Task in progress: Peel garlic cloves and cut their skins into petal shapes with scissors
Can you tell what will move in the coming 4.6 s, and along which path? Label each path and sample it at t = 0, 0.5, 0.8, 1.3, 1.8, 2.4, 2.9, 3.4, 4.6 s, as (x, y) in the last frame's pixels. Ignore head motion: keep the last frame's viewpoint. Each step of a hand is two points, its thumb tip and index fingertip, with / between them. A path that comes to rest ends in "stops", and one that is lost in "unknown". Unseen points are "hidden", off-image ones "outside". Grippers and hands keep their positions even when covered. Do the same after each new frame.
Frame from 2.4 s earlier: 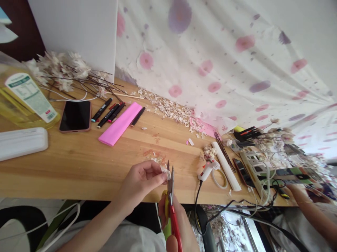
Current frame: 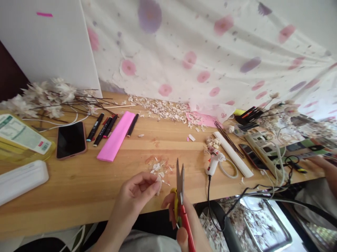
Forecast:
red and yellow scissors: (181, 201) (164, 215) (165, 221) (166, 220) (167, 218) (162, 217) (190, 205) (195, 197) (185, 205)
piece of white garlic skin: (159, 185) (159, 192) (161, 196) (158, 202) (157, 187) (157, 189) (157, 191) (166, 214) (158, 200)
left hand: (161, 181)/(158, 183) (159, 190)/(153, 191) (160, 194)/(155, 195) (161, 195)/(155, 193) (157, 183)/(150, 179) (155, 185)/(150, 181) (156, 185)/(150, 183) (160, 213)/(167, 214) (161, 195)/(154, 191)
right hand: (179, 231)/(165, 208) (144, 251)/(158, 206) outside/(154, 213) outside/(166, 231) outside/(149, 215) outside/(150, 229) (159, 207)/(167, 210) (169, 201)/(169, 208) (174, 221)/(167, 211)

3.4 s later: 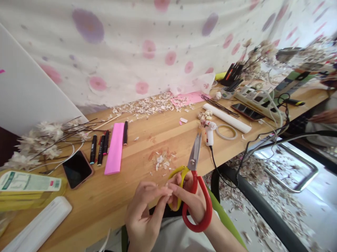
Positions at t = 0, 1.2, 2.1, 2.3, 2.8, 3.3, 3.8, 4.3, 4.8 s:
red and yellow scissors: (192, 170) (186, 180) (174, 193) (175, 193) (179, 188) (177, 195) (195, 164) (197, 142) (198, 143)
piece of white garlic skin: (170, 193) (161, 185) (159, 177) (159, 178) (157, 176) (162, 180) (145, 158) (136, 137) (137, 137)
left hand: (167, 194)/(169, 193) (162, 180)/(158, 180) (160, 176)/(161, 182) (161, 175)/(161, 180) (157, 175)/(151, 174) (162, 182)/(158, 177) (146, 160)/(142, 155) (138, 139)/(137, 135) (131, 133)/(131, 134)
right hand: (169, 182)/(175, 188) (175, 195)/(176, 190) (167, 231)/(176, 200) (162, 228)/(180, 200) (186, 222)/(170, 206) (180, 236)/(165, 196) (191, 166)/(182, 174) (198, 145)/(187, 153) (196, 146)/(190, 153)

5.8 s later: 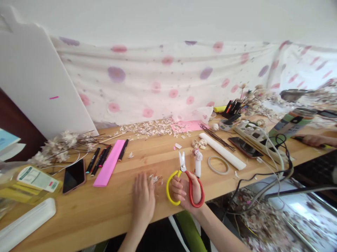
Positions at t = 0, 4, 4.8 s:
red and yellow scissors: (183, 171) hidden (177, 177)
left hand: (150, 180)/(147, 172) (151, 119)/(151, 119) (153, 151)/(152, 152)

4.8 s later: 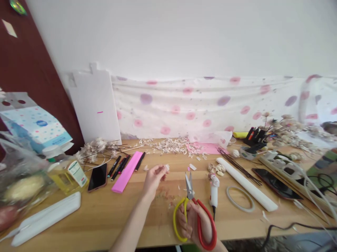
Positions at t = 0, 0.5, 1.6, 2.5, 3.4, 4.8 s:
red and yellow scissors: (191, 199) (192, 196) (202, 200) (204, 201) (204, 203) hidden
piece of white garlic skin: (166, 168) (173, 181) (185, 199) (184, 199) (184, 203) (172, 188)
left hand: (168, 167)/(167, 168) (174, 179)/(173, 182) (186, 199)/(185, 204) (185, 199)/(185, 203) (181, 201)/(184, 201) (175, 189)/(172, 193)
right hand: (191, 202)/(184, 212) (187, 205)/(183, 209) (185, 204)/(187, 206) stops

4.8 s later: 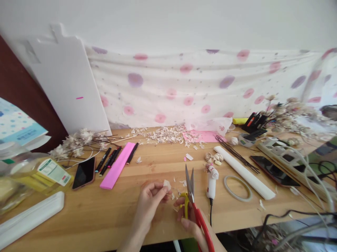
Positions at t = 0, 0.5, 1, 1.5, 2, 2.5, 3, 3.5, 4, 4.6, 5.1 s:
red and yellow scissors: hidden (183, 209) (182, 211) (181, 210) (182, 211) (181, 209) (182, 211) (182, 210) (202, 197) (198, 195) (190, 206)
piece of white garlic skin: (167, 185) (165, 181) (170, 185) (169, 184) (167, 185) (164, 184) (166, 187) (169, 190) (179, 199) (185, 209) (167, 187)
left hand: (170, 187)/(166, 189) (168, 182)/(165, 187) (171, 186)/(169, 192) (171, 186)/(169, 192) (170, 186)/(165, 193) (169, 185)/(162, 194) (170, 189)/(164, 196) (171, 191)/(167, 199) (179, 197)/(178, 205) (186, 206)/(190, 211) (168, 187)/(168, 187)

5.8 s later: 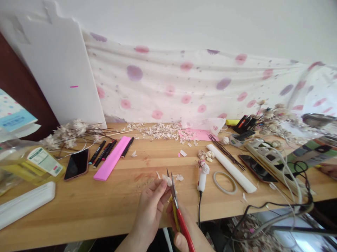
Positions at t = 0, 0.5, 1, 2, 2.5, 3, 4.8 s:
piece of white garlic skin: (167, 180) (164, 179) (161, 180) (163, 186) (159, 188) (161, 185) (165, 179)
left hand: (168, 182)/(169, 182) (165, 180)/(166, 183) (162, 179)/(161, 182) (164, 186)/(162, 190) (161, 189)/(159, 192) (163, 183)/(162, 187) (164, 181)/(165, 180)
right hand: (169, 234)/(164, 203) (167, 226)/(165, 208) (171, 231)/(176, 225) (173, 241)/(167, 211) (173, 243)/(172, 226) (177, 242)/(170, 223) unknown

